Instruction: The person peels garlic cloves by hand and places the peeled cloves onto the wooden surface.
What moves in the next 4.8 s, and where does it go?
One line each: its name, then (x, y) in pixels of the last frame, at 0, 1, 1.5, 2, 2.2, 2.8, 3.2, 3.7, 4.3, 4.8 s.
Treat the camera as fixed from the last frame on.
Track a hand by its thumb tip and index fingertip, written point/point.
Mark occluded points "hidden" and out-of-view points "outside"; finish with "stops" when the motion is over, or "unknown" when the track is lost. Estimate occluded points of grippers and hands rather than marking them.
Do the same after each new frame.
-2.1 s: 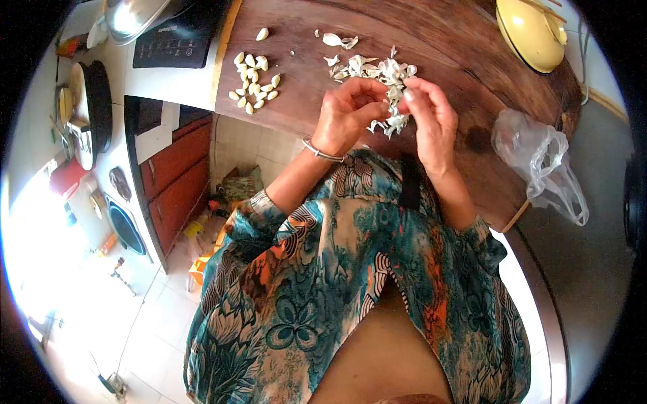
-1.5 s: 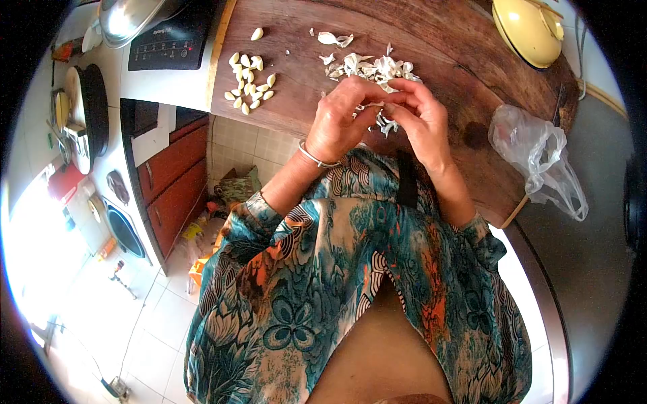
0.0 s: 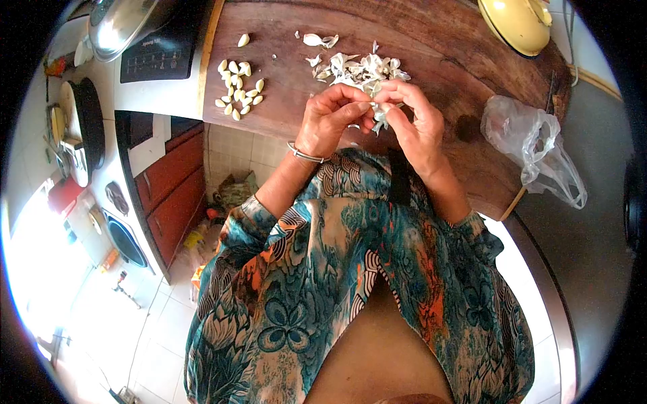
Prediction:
small garlic clove: (374, 105) (373, 104) (355, 95) (368, 106) (370, 108) (372, 105) (374, 102) (356, 94) (370, 102) (357, 95)
left hand: (362, 104)/(368, 100) (371, 107)/(373, 100) (350, 96)/(360, 92) (366, 110)/(366, 101) (367, 111)/(367, 106) (368, 107)/(369, 101) (368, 105)/(373, 100) (353, 94)/(358, 89) (367, 105)/(368, 95) (355, 95)/(357, 89)

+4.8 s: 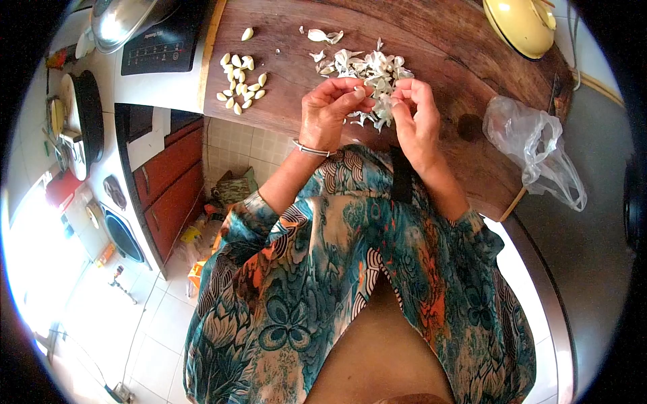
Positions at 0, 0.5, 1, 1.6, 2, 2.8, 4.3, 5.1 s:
small garlic clove: (361, 91) (373, 101) (380, 102) (373, 99) (373, 99) (373, 99) (356, 99) (378, 113)
left hand: (359, 91)/(361, 85) (372, 106)/(370, 97) (377, 106)/(376, 99) (370, 104)/(371, 96) (374, 107)/(380, 97) (371, 104)/(371, 92) (347, 100)/(356, 89) (366, 108)/(373, 108)
right hand: (395, 100)/(400, 83) (385, 103)/(387, 81) (385, 101)/(391, 84) (381, 100)/(388, 79) (384, 101)/(388, 82) (379, 99)/(386, 75) (388, 108)/(392, 93) (389, 116)/(394, 109)

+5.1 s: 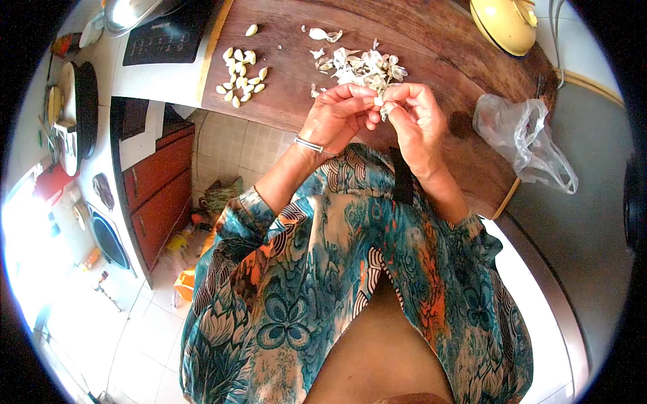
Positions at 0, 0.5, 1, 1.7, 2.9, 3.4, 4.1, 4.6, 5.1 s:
small garlic clove: (378, 101) (384, 99) (381, 98) (370, 90) (379, 99) stops
left hand: (366, 97)/(373, 97) (372, 94)/(382, 88) (375, 98)/(384, 95) (358, 86)/(372, 85) (372, 88)/(375, 93) (375, 89)/(382, 90) (372, 96)/(378, 90) (367, 97)/(376, 90) (365, 98)/(374, 92)
right hand: (389, 103)/(394, 96) (395, 95)/(402, 90) (392, 99)/(400, 91) (402, 96)/(406, 85) (386, 100)/(391, 83) (390, 99)/(395, 89) (385, 108)/(391, 83) (386, 105)/(393, 75) (385, 107)/(387, 80)

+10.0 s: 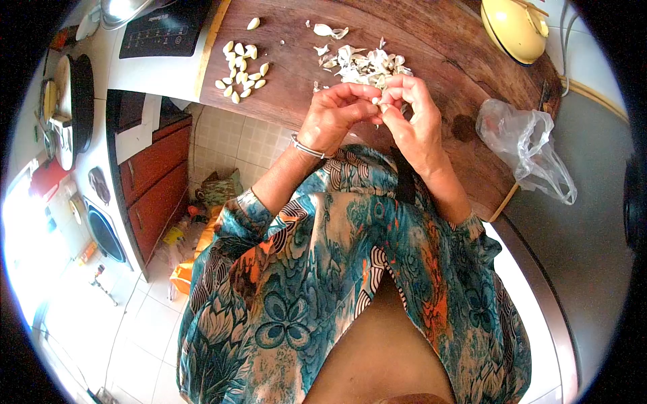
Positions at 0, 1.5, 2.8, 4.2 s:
left hand: (373, 104)/(377, 96) (358, 93)/(363, 90) (367, 94)/(372, 92) (364, 99)/(367, 98)
right hand: (385, 104)/(390, 81) (398, 98)/(402, 82) (387, 104)/(388, 81) (384, 103)/(382, 82)

